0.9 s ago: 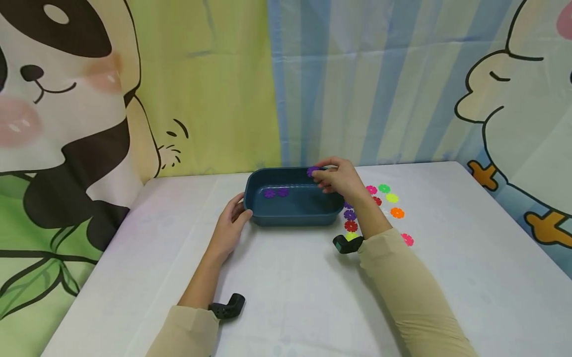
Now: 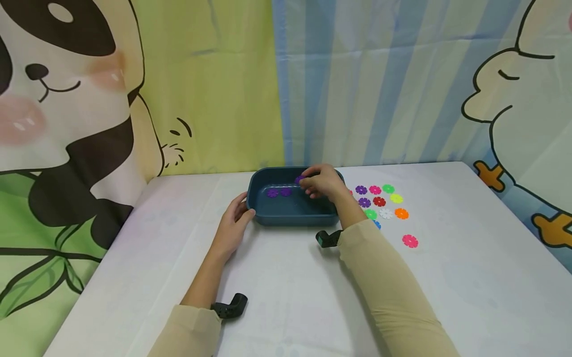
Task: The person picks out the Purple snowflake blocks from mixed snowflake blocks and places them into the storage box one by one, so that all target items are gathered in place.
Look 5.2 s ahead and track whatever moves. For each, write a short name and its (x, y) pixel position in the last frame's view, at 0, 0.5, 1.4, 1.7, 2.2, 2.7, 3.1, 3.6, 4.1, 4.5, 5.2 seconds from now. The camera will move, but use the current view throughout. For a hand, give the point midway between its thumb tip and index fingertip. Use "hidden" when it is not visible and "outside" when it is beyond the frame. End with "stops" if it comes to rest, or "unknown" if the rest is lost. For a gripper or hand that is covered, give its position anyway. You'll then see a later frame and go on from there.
right hand: (298, 179) (299, 191) (296, 190) (296, 189) (296, 180) (307, 178) (317, 176) (336, 177) (352, 194) (361, 203) (372, 229)

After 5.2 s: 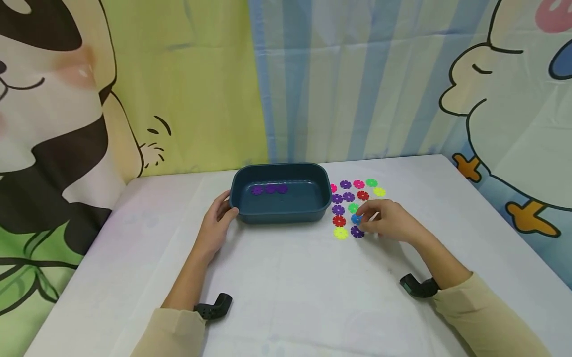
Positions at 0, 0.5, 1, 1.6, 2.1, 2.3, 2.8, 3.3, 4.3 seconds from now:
purple snowflake block: (357, 231) (357, 231) (357, 233) (358, 235) (355, 235) (355, 228) (351, 199) (338, 180) (307, 167)
right hand: (356, 223) (356, 232) (356, 234) (356, 236) (354, 234) (354, 227) (353, 198) (339, 176) (307, 164)

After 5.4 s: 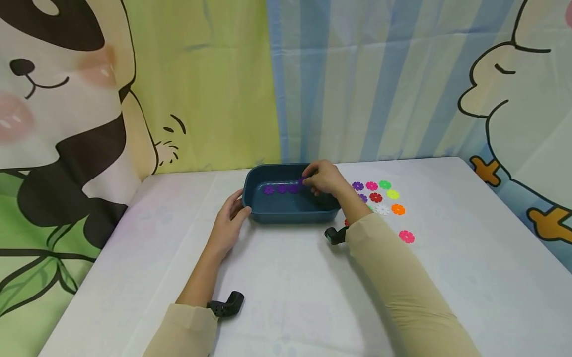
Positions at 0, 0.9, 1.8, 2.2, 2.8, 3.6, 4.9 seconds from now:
right hand: (301, 180) (303, 186) (304, 176) (311, 172) (331, 169) (351, 181) (348, 210)

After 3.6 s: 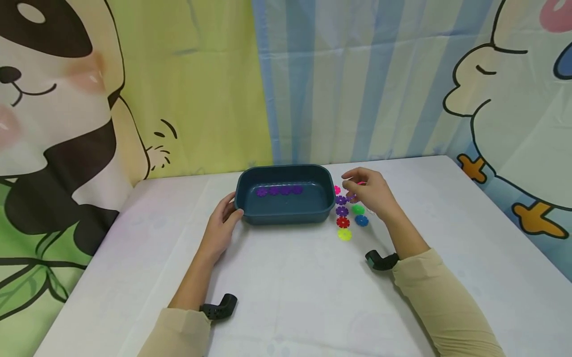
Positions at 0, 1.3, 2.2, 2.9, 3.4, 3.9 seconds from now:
purple snowflake block: (342, 211) (340, 210) (342, 196) (334, 184) (322, 178) (306, 176)
right hand: (341, 180) (340, 210) (345, 193) (337, 182) (325, 176) (309, 174)

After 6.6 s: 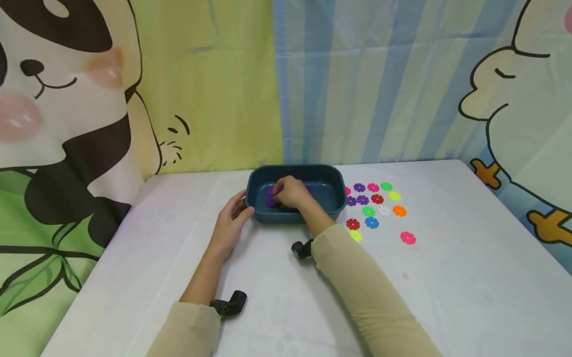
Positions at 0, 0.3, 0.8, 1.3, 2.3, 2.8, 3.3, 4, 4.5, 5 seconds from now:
right hand: (271, 198) (269, 198) (272, 195) (283, 183) (342, 167) (355, 172) (364, 178) (363, 194) (361, 199) (361, 198)

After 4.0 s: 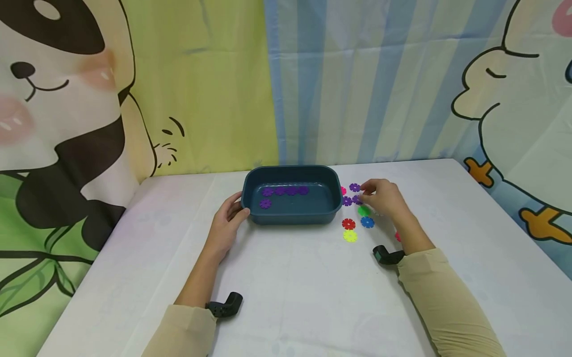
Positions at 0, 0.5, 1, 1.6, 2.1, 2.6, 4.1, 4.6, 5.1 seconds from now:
purple snowflake block: (357, 199) (358, 199) (357, 198) (359, 188) (366, 177) (368, 172) (326, 168) (307, 172) (296, 178)
right hand: (358, 194) (356, 199) (357, 198) (361, 186) (368, 173) (370, 169) (328, 165) (308, 169) (296, 176)

